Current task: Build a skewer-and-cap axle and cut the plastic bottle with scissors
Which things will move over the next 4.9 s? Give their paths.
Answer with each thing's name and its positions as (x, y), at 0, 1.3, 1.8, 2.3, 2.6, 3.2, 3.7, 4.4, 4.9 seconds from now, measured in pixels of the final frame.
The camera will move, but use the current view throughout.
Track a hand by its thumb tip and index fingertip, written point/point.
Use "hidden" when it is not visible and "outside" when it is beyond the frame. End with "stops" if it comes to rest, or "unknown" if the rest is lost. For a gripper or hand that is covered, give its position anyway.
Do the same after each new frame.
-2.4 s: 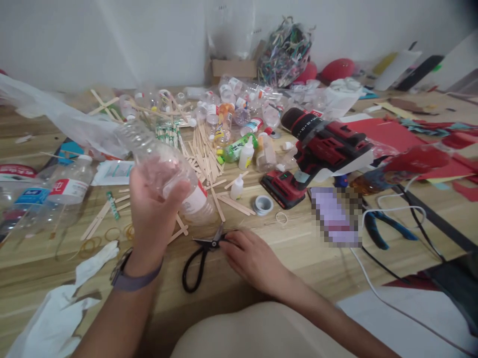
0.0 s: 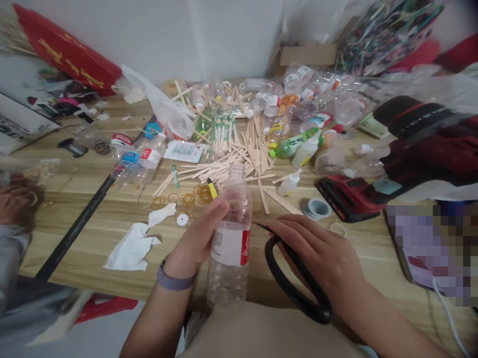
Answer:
clear plastic bottle with red and white label: (230, 242) (227, 239) (229, 236) (230, 231) (227, 239) (230, 235) (230, 235) (225, 245) (226, 210)
black scissors: (293, 257) (281, 254) (287, 239) (287, 225) (279, 251) (287, 230) (284, 229) (280, 246) (294, 261)
left hand: (232, 201)/(242, 197) (246, 227)/(234, 193) (247, 226)/(233, 193) (249, 226)/(233, 192) (246, 224)/(235, 196) (250, 226)/(235, 194) (249, 225)/(235, 194) (241, 216)/(238, 202) (244, 239)/(233, 196)
right hand: (287, 233)/(266, 226) (282, 234)/(256, 229) (272, 232)/(257, 239) (269, 232)/(254, 240) (276, 233)/(249, 224) (268, 232)/(265, 252) (266, 233)/(266, 253) (275, 229)/(257, 228) (262, 240)/(261, 254)

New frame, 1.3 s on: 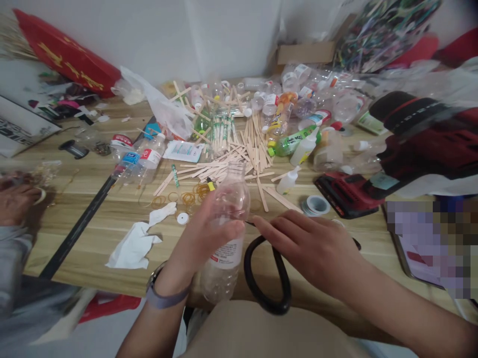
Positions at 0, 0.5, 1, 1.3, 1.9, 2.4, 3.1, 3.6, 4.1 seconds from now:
clear plastic bottle with red and white label: (226, 237) (228, 234) (229, 229) (227, 237) (230, 233) (230, 233) (225, 243) (227, 209) (216, 251)
black scissors: (278, 249) (285, 234) (285, 221) (277, 246) (285, 226) (282, 226) (278, 242) (292, 256) (275, 251)
left hand: (244, 223)/(232, 191) (245, 222)/(231, 191) (247, 222)/(231, 189) (244, 220)/(233, 193) (248, 222)/(233, 191) (247, 221)/(233, 191) (239, 213)/(237, 199) (242, 235)/(231, 194) (228, 205)/(235, 203)
right hand: (279, 229)/(254, 226) (270, 228)/(255, 235) (267, 228)/(252, 236) (274, 229)/(247, 221) (266, 228)/(263, 247) (264, 229)/(264, 248) (272, 225)/(255, 224) (259, 235)/(259, 249) (272, 228)/(255, 226)

